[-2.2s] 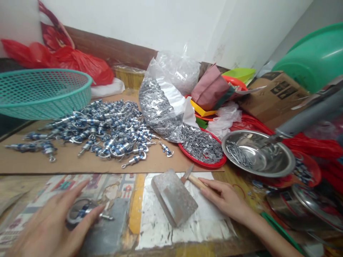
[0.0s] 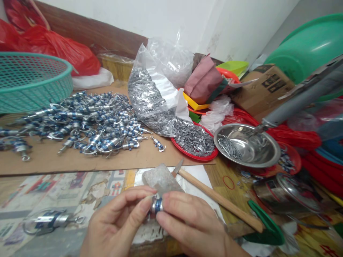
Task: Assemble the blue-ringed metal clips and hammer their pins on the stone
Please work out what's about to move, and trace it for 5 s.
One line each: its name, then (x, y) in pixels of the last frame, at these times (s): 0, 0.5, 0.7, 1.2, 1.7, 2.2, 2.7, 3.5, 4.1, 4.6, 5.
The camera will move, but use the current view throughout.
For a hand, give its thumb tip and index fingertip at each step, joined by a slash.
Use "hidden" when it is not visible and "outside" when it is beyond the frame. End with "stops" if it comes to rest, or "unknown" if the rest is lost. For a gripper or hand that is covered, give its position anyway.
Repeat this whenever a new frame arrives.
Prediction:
wooden-handled hammer: (215, 196) (215, 196) (215, 196) (215, 196) (215, 196) (215, 196) (206, 191) (201, 185) (214, 198) stops
blue-ringed metal clip: (156, 206) (155, 208) (156, 210) (158, 213) (158, 210) (157, 211) (157, 212) (160, 209) (159, 207) (164, 209) (159, 212)
left hand: (150, 199)/(154, 200) (153, 207)/(147, 190) (156, 208)/(143, 178) (158, 198)/(148, 172) (157, 199)/(143, 170) (157, 199)/(143, 171) (156, 200)/(143, 171) (154, 202)/(153, 207) (152, 205)/(156, 206) (160, 208)/(152, 186) (157, 208)/(159, 204)
right hand: (171, 226)/(153, 217) (162, 221)/(154, 213) (166, 202)/(164, 198) (194, 144)/(195, 141) (164, 189)/(162, 180) (170, 182)/(165, 176) (205, 196)/(197, 183) (191, 177)/(186, 169) (196, 142)/(195, 140) (167, 199)/(160, 207) (165, 214)/(167, 206)

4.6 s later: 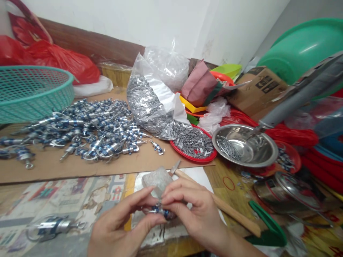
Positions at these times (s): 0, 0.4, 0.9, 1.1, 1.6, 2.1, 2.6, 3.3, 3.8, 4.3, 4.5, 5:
wooden-handled hammer: (217, 201) (217, 201) (217, 201) (217, 201) (217, 201) (217, 201) (217, 201) (217, 201) (201, 190) (201, 213) (201, 212) (200, 185)
blue-ringed metal clip: (162, 211) (158, 214) (155, 214) (153, 212) (157, 214) (156, 213) (157, 213) (154, 209) (156, 213) stops
left hand: (160, 211)/(151, 189) (156, 210)/(158, 207) (150, 208)/(153, 218) unknown
right hand: (165, 201)/(159, 209) (163, 216)/(165, 207) (164, 221)/(154, 219) (154, 225)/(155, 216) (193, 146)/(195, 142) (175, 175)/(172, 176) (165, 195)/(156, 202) (160, 218)/(159, 226) (193, 186)/(190, 180) (214, 219)/(189, 197) (208, 217)/(182, 197) (189, 169)/(184, 166)

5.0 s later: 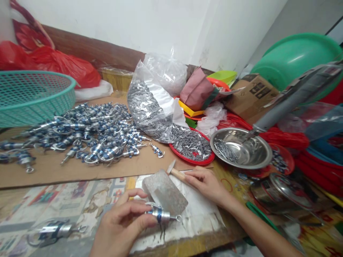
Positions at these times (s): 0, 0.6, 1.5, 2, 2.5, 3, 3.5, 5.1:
wooden-handled hammer: (199, 186) (205, 192) (205, 192) (205, 192) (205, 192) (205, 192) (205, 192) (203, 187)
blue-ringed metal clip: (160, 215) (162, 215) (156, 213) (160, 221) (157, 215) (158, 215) (156, 209) (139, 211)
left hand: (155, 212)/(154, 214) (155, 214)/(160, 215) (158, 215)/(161, 197) (153, 218)/(160, 220) (160, 218)/(148, 186) (159, 210)/(150, 177) (157, 208)/(147, 176) (141, 213)/(138, 187)
right hand: (188, 171)/(183, 168) (189, 151)/(190, 147) (166, 210)/(157, 216) (175, 232)/(158, 229) (167, 208)/(165, 206) (187, 143)/(186, 140) (164, 200)/(153, 202) (201, 191)/(194, 176)

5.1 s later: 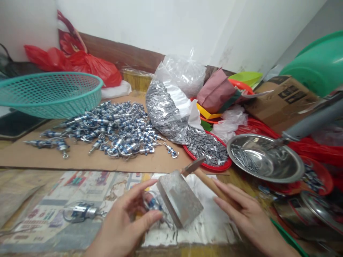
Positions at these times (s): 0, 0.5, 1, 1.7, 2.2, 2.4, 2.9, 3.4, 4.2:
wooden-handled hammer: (222, 193) (219, 192) (237, 203) stops
blue-ringed metal clip: (154, 207) (91, 219) outside hidden hidden hidden hidden hidden hidden
blue-ringed metal clip: hidden hidden (116, 136) (179, 197) (175, 197) (175, 197) (176, 201) (175, 211) (174, 217)
right hand: (217, 197)/(210, 181) (212, 192)/(209, 184) (202, 153)/(201, 151) (208, 154)/(202, 157) (183, 191)/(171, 193) (181, 191)/(170, 194) (189, 217)/(178, 212) (191, 223)/(177, 220) (206, 152)/(204, 152)

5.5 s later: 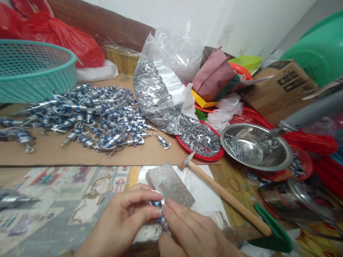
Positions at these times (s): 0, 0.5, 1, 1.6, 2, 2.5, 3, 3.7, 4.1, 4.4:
wooden-handled hammer: (224, 194) (218, 189) (217, 230) (215, 214) (216, 191) stops
blue-ringed metal clip: (161, 214) (163, 218) (162, 216) (163, 216) (164, 213) (164, 205) (163, 204) (167, 210) (165, 214) (163, 209)
left hand: (161, 207)/(166, 202) (160, 207)/(166, 215) (160, 206)/(146, 190) (161, 206)/(149, 190) (158, 207)/(156, 207) (157, 207)/(160, 206) (165, 208)/(171, 199) (161, 214)/(164, 222) (158, 216)/(163, 224) unknown
right hand: (170, 235)/(162, 236) (205, 181)/(204, 177) (219, 240)/(208, 208) (208, 212)/(195, 186) (200, 154)/(195, 154) (202, 143)/(200, 146) (175, 203)/(172, 211) (179, 227)/(168, 225) (179, 231)/(165, 231) (163, 225)/(163, 217)

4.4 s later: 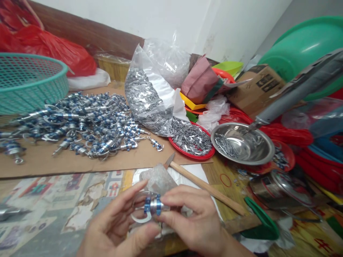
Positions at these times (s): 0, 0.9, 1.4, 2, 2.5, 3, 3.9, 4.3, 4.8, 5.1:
wooden-handled hammer: (204, 186) (204, 186) (204, 186) (199, 184) (211, 204) (206, 188) (207, 192) stops
right hand: (155, 220)/(154, 213) (175, 171)/(171, 169) (152, 197)/(145, 199) (192, 182)/(189, 175) (224, 220)/(206, 198) (195, 186)/(190, 173) (196, 146)/(192, 149) (170, 205)/(159, 210) (167, 218)/(157, 215) (170, 220)/(160, 212)

